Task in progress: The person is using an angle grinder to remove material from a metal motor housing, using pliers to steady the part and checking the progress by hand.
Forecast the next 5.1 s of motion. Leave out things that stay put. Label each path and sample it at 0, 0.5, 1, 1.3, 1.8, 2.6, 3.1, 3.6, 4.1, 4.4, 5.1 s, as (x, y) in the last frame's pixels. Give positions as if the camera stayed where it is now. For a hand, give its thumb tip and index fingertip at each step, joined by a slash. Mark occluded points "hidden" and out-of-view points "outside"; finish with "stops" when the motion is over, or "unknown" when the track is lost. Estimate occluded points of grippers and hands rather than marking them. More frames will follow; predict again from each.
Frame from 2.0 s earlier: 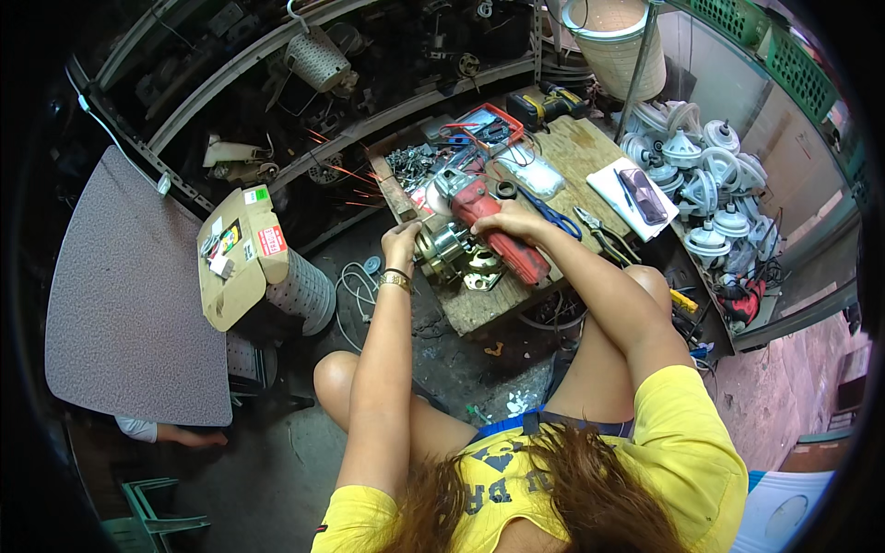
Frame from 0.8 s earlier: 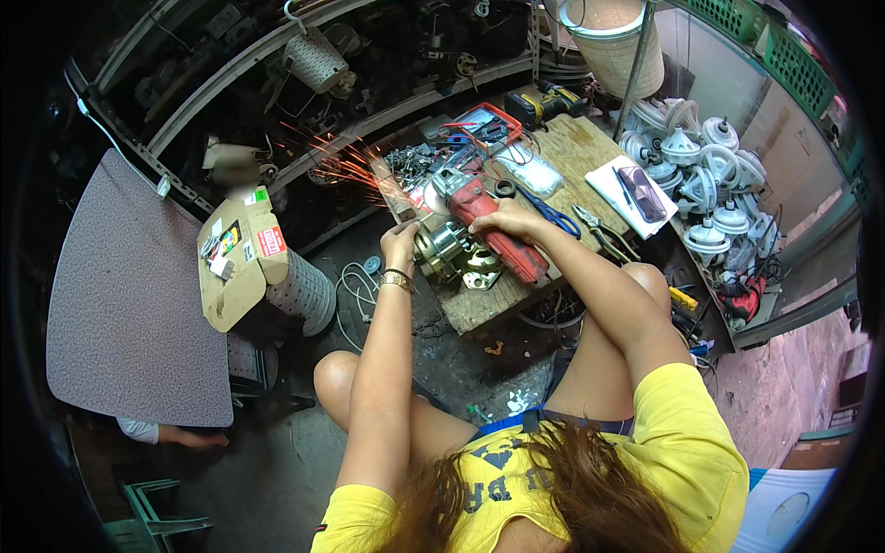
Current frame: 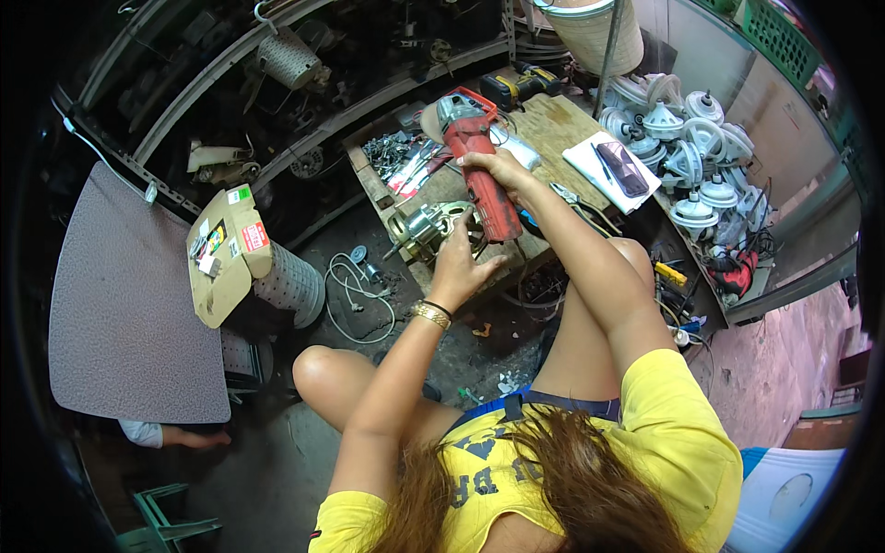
red angle grinder: (474, 163) (496, 167) (526, 141) (537, 121) (542, 126) (542, 136) stops
blue-handled scissors: (528, 218) (528, 218) (528, 218) (528, 218) (528, 218) (513, 185) (451, 192) (419, 193) (416, 197) (414, 192) (407, 195)
left hand: (501, 256)/(469, 211) (528, 229)/(499, 207) (517, 217)/(506, 202) (389, 238)/(373, 224) (370, 226)/(361, 220) (407, 239)/(393, 233) (410, 238)/(391, 229) (410, 239)/(392, 230) (409, 239)/(390, 232) (410, 239)/(391, 232) (386, 195)/(393, 197)
right hand: (459, 161)/(466, 161) (480, 159)/(485, 159) (514, 142)/(535, 121) (527, 146)/(554, 119) (531, 147)/(557, 128) (522, 189)/(523, 184) (476, 203)/(475, 199) (447, 205)/(449, 206) (440, 209)/(440, 209) (440, 210)/(439, 209) (429, 233)/(415, 190)

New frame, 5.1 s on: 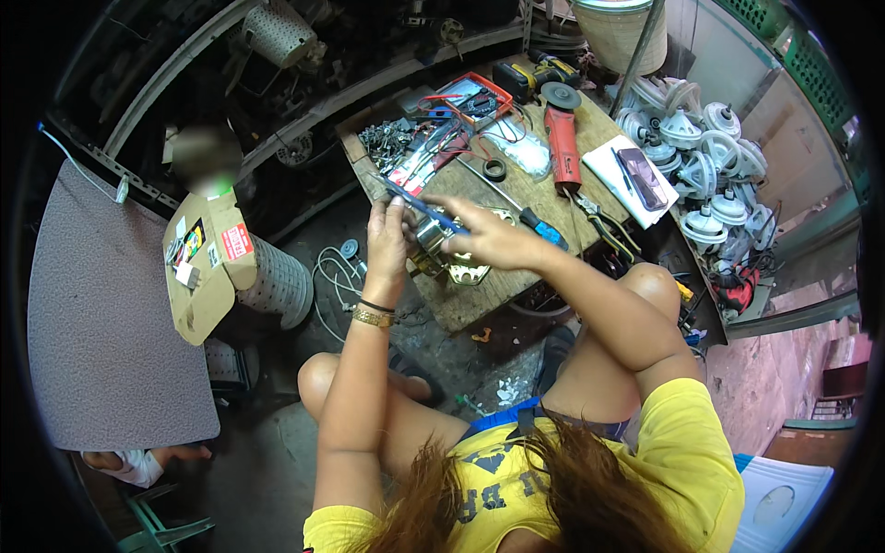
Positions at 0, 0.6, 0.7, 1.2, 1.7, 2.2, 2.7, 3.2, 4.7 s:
blue-handled scissors: (426, 209) (430, 199) (439, 186) (429, 221) (497, 151) (516, 179) (534, 191) stops
black and yellow pliers: (600, 221) (600, 221) (600, 221) (600, 221) (600, 221) (600, 221) (600, 221) (600, 221) (506, 216)
left hand: (392, 200)/(400, 200) (421, 249)/(391, 233) (420, 250)/(391, 234) (416, 253)/(394, 235) (400, 239)/(374, 232) (408, 223)/(390, 215) (384, 218)/(367, 205) (416, 212)/(395, 180) (395, 211)/(389, 204)
right hand: (446, 250)/(429, 196) (435, 207)/(438, 211) (439, 206)/(444, 208) (433, 225)/(447, 217) (493, 175)/(507, 149) (510, 216)/(520, 187) (737, 222)/(747, 211) (658, 222)/(662, 213) (516, 220)/(508, 190)

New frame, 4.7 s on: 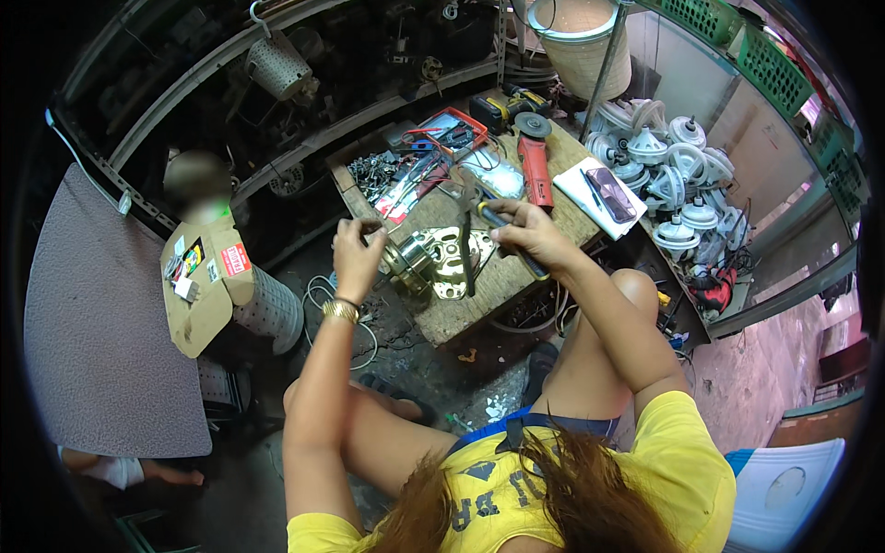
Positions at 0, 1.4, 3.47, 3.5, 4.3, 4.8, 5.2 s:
black and yellow pliers: (481, 231) (493, 235) (401, 250) (393, 255) (461, 237) (384, 248) (349, 240)
left hand: (382, 233)/(377, 227) (393, 231)/(384, 224) (390, 267)/(381, 242) (388, 273)/(377, 244) (433, 273)/(424, 243) (422, 293)/(413, 268) (378, 285)/(370, 232)
right hand: (490, 232)/(482, 209) (502, 246)/(498, 222) (403, 251)/(410, 236) (394, 254)/(402, 239) (459, 241)/(458, 229) (414, 233)/(410, 231) (513, 178)/(547, 161)

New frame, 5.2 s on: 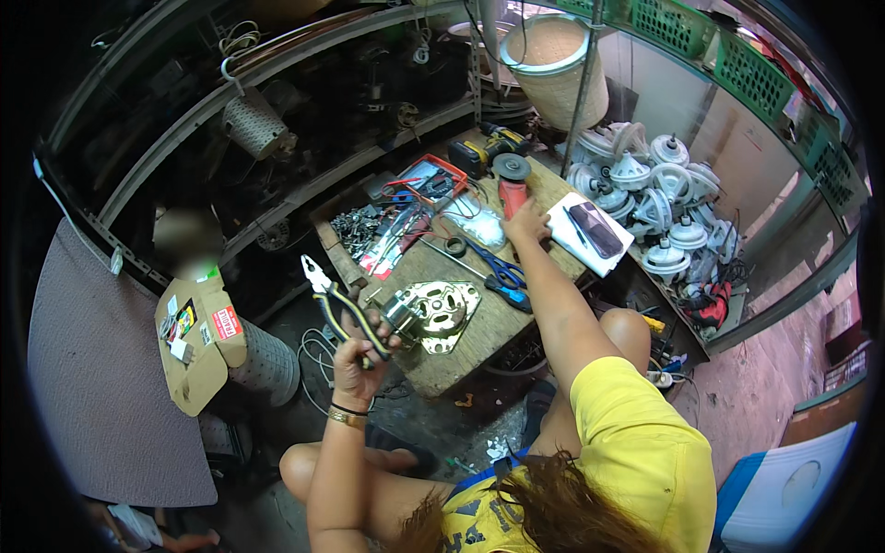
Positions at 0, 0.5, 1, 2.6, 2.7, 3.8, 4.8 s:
red angle grinder: (514, 194) (503, 190) (485, 209) (514, 229) (499, 229) (517, 233) (506, 239)
black and yellow pliers: (337, 304) (401, 283) (432, 279) (345, 318) (328, 328) (323, 327) (340, 330)
left hand: (367, 349)/(357, 293) (445, 299)/(438, 288) (489, 285)/(459, 266) (349, 357)/(342, 329) (334, 360)/(327, 329) (322, 353)/(329, 323) (338, 349)/(342, 325)
right hand: (501, 221)/(535, 200) (509, 174)/(495, 185) (472, 200)/(478, 193) (500, 222)/(505, 219) (492, 222)/(497, 218) (504, 228)/(508, 224) (496, 237)/(500, 231)

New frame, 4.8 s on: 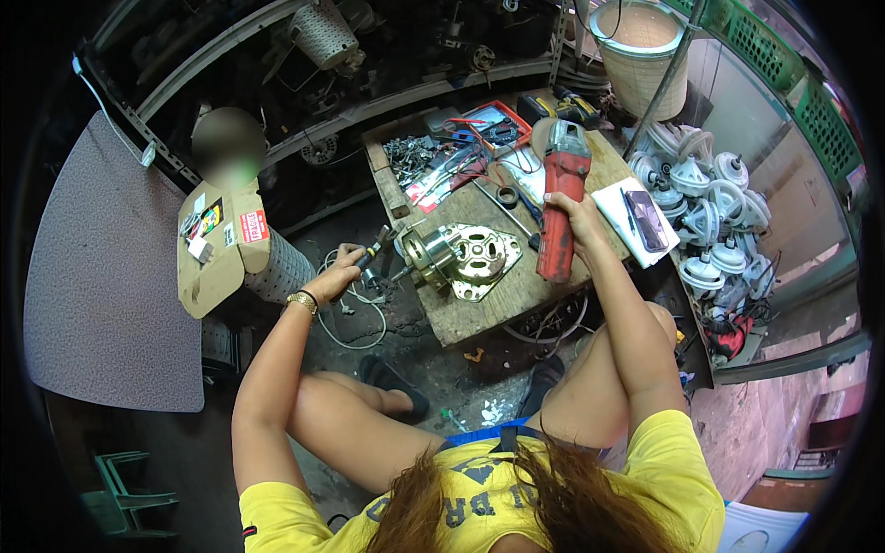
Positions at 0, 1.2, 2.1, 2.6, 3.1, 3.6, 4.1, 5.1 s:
red angle grinder: (561, 200) (561, 201) (504, 228) (488, 224) (481, 227) stops
left hand: (361, 275)/(371, 251) (363, 281)/(376, 251) (374, 275)/(367, 265) (375, 277)/(366, 269) (374, 278)/(366, 271) (374, 280)/(367, 272) (375, 280)/(366, 273) (380, 278)/(371, 279)
right hand: (551, 197)/(554, 192) (549, 196)/(553, 191) (495, 243)/(493, 217) (482, 236)/(479, 220) (474, 236)/(472, 224) (468, 237)/(467, 219) stops

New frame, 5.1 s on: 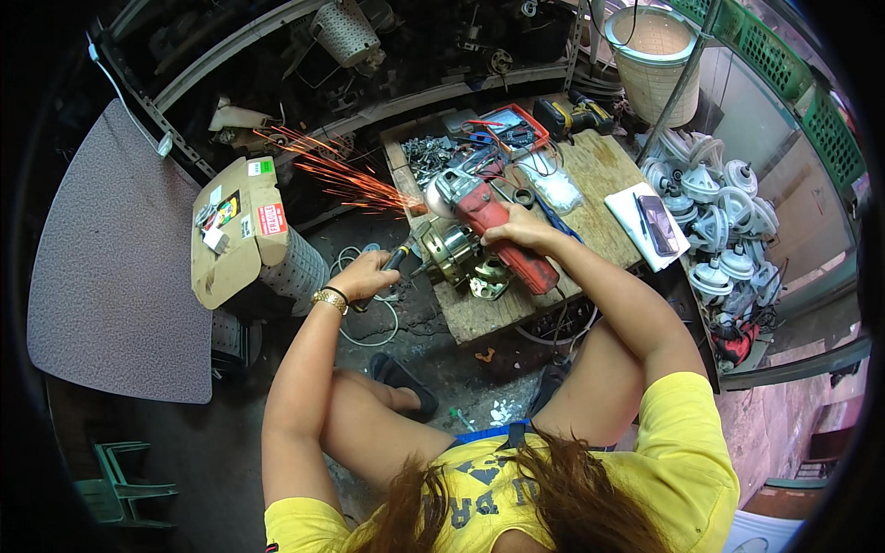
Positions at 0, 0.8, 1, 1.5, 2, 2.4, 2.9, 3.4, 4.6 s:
red angle grinder: (494, 227) (495, 225) (494, 228) (494, 228) (497, 227) (491, 227) (487, 228) (490, 224) (516, 204)
right hand: (483, 241)/(483, 217) (484, 239)/(485, 211) (485, 241)/(485, 212) (485, 242)/(486, 218) (488, 239)/(486, 219) (483, 243)/(482, 218) (479, 243)/(477, 218) (480, 240)/(480, 215) (504, 215)/(504, 198)

